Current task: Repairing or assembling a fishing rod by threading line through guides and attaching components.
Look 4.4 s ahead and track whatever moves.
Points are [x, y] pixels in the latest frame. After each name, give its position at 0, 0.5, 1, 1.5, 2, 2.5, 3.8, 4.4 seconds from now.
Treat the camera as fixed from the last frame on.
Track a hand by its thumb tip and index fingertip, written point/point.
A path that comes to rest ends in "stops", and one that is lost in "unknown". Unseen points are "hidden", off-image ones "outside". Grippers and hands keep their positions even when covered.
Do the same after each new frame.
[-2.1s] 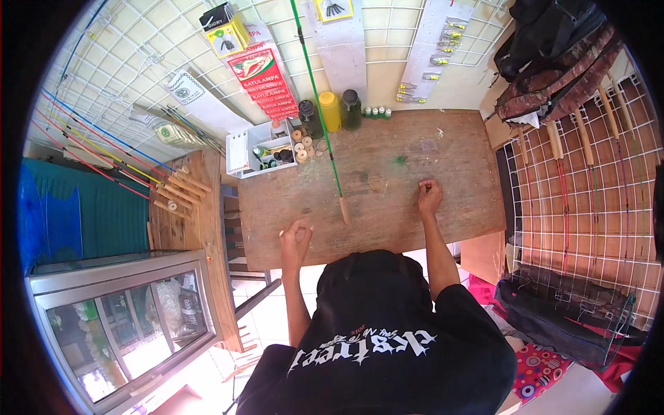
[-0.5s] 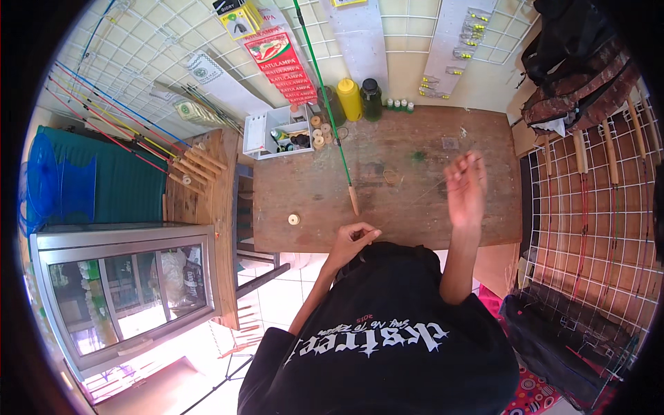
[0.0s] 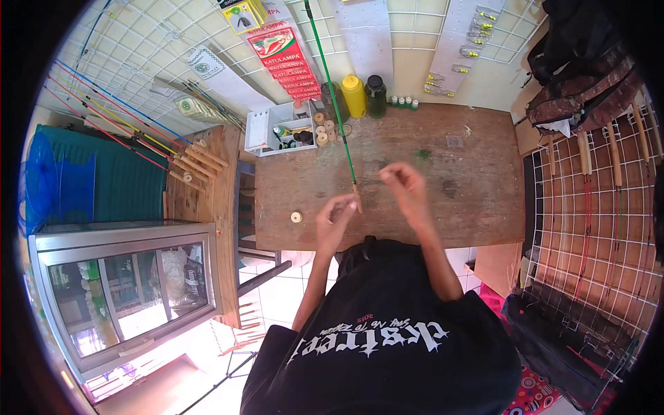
green fishing rod with wooden handle: [331, 88] [331, 88] [331, 88] [331, 88] [331, 88] [331, 88] [325, 53] [318, 54]
thin clear fishing line: [371, 187] [360, 182] [352, 180] [363, 163] [362, 162] [361, 161] hidden hidden
left hand: [356, 208]/[355, 198] [358, 185]/[357, 172] [346, 169]/[345, 168] [340, 150]/[338, 148] stops
right hand: [388, 174]/[387, 171] [360, 183]/[366, 176] [359, 188]/[358, 182] [380, 179]/[377, 172] [382, 177]/[378, 173] [381, 177]/[378, 173] [354, 138]/[348, 127] [349, 142]/[342, 132]

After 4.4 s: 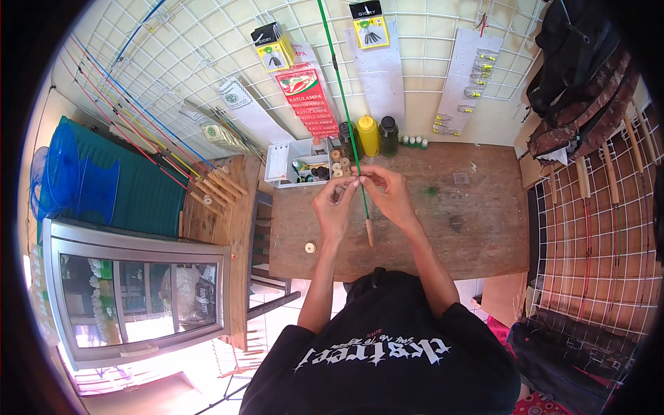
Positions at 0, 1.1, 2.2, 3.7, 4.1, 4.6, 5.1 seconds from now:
green fishing rod with wooden handle: [344, 104] [337, 87] [342, 72] [336, 79] stops
left hand: [354, 184]/[352, 180] [356, 178]/[353, 174] [348, 118]/[347, 119] [321, 79]/[312, 74] stops

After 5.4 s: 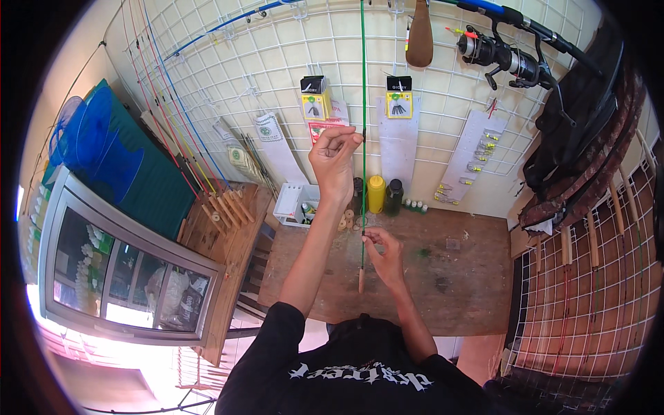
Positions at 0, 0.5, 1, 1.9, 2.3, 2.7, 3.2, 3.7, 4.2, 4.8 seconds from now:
green fishing rod with wooden handle: [364, 143] [366, 141] [369, 141] [367, 139] [367, 138] [365, 137] [368, 136] [368, 137] [367, 137] [354, 125]

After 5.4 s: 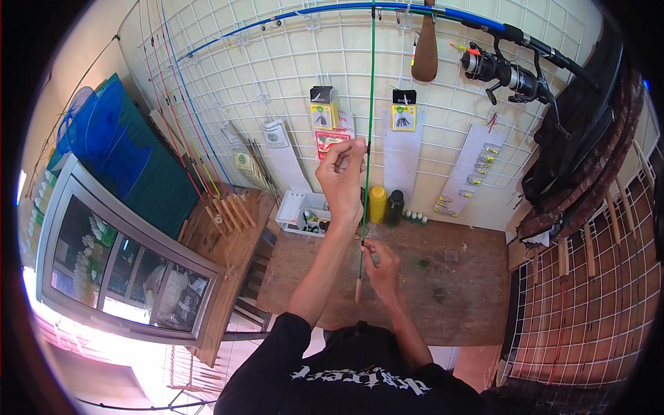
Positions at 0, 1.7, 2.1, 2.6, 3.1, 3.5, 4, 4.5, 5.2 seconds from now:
green fishing rod with wooden handle: [369, 147] [417, 169] [426, 195] [437, 219] [441, 221] [448, 219] [467, 215] [472, 213] [458, 186]
left hand: [360, 145]/[360, 145] [409, 177]/[401, 162] [418, 198]/[415, 183] [426, 220]/[427, 205] [431, 225]/[434, 214] [442, 220]/[447, 204] [465, 225]/[467, 211] [461, 217]/[465, 217] [441, 195]/[445, 196]
right hand: [365, 251]/[366, 241] [362, 256]/[364, 248] [424, 220]/[423, 210] [439, 223]/[441, 219] [466, 216]/[466, 214] [477, 215]/[478, 212] [490, 213]/[490, 208] [526, 200]/[524, 195] [527, 173]/[536, 168]

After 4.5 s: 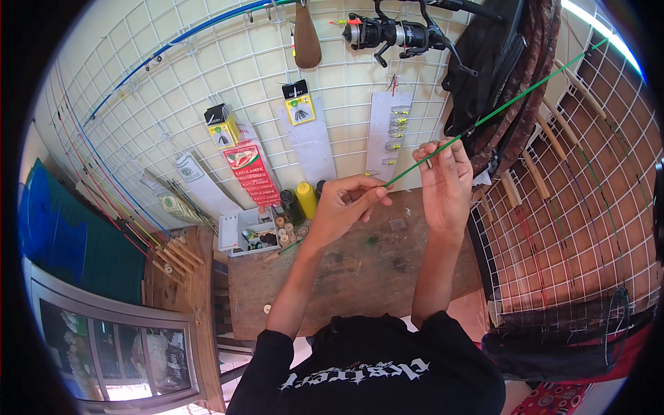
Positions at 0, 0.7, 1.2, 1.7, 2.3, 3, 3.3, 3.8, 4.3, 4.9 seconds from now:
green fishing rod with wooden handle: [392, 182] [368, 160] stops
left hand: [382, 189]/[387, 187] [353, 175]/[359, 174] stops
right hand: [445, 150]/[441, 146] [435, 124]/[444, 116] [434, 121]/[443, 118] [442, 122]/[448, 119] [434, 124]/[444, 115] [438, 119]/[447, 110] [434, 123]/[443, 114] [433, 123]/[442, 113] [436, 119]/[445, 110] [429, 121]/[439, 113]

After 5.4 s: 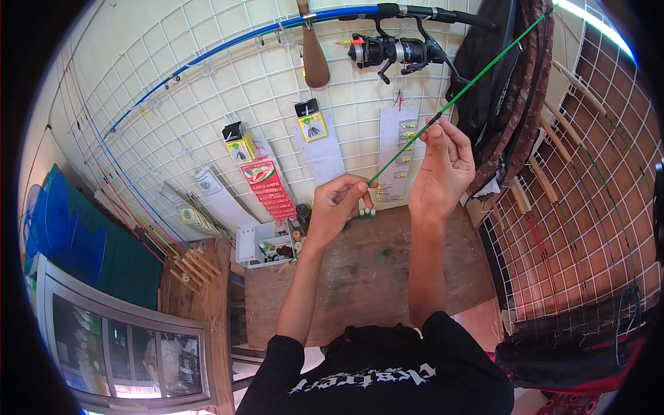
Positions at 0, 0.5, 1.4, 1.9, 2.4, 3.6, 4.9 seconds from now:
green fishing rod with wooden handle: [382, 172] [380, 171] [380, 172] [385, 174] [388, 192] [341, 246] [359, 252]
left hand: [364, 183]/[373, 185] [362, 181]/[371, 183] [364, 183]/[372, 185] [369, 184]/[376, 186] [378, 198]/[380, 200] [330, 256]/[329, 253] [334, 267]/[334, 265]
right hand: [433, 132]/[442, 122] [431, 133]/[441, 123] [436, 125]/[439, 112] [444, 129]/[446, 120] [465, 158]/[465, 149] [396, 218]/[396, 215] [464, 191]/[468, 190]

